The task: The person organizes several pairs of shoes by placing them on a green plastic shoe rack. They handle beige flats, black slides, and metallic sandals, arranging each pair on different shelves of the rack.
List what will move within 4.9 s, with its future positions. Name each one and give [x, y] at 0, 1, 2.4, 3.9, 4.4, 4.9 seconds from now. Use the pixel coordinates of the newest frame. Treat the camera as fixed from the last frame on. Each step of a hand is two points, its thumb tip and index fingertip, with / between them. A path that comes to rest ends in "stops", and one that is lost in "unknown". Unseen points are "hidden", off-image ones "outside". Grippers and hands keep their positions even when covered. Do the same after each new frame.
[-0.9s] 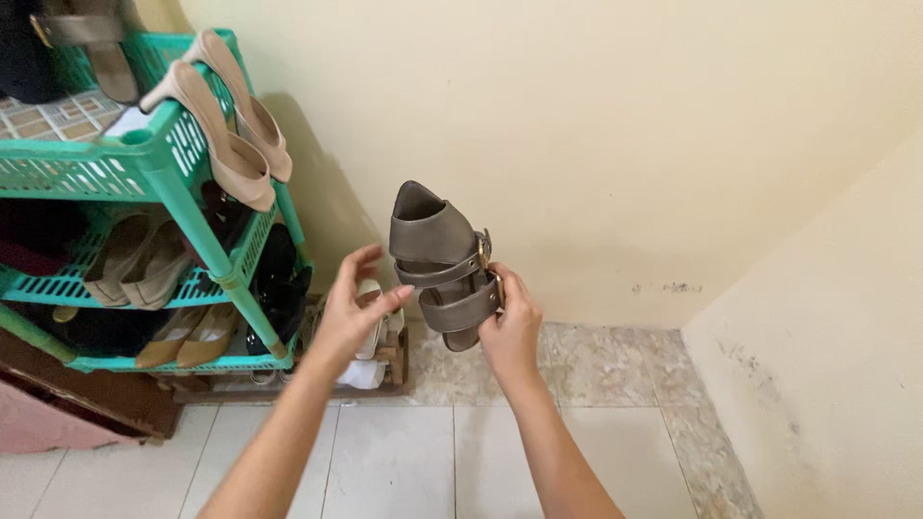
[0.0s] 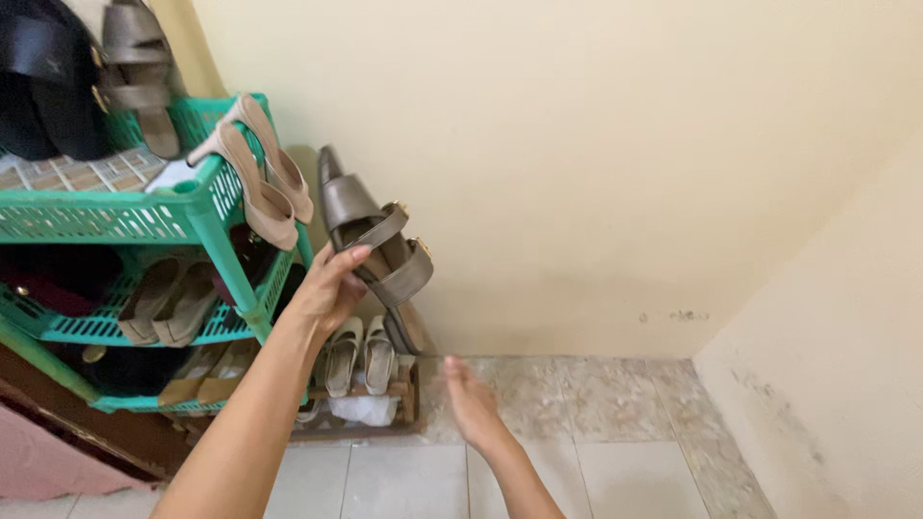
metallic pointed sandal with buckled straps: [374, 248] [370, 304] [108, 349] [176, 28] [210, 56] [223, 63]
left hand: [366, 248]/[370, 227] [360, 308]/[370, 280] [48, 443]/outside [96, 68]/[91, 47] [146, 97]/[167, 52] [141, 95]/[160, 43]
right hand: [445, 352]/[439, 362] [456, 277]/[416, 312] [134, 305]/[147, 283] [189, 24]/[209, 15] [222, 52]/[239, 45] [236, 63]/[252, 54]

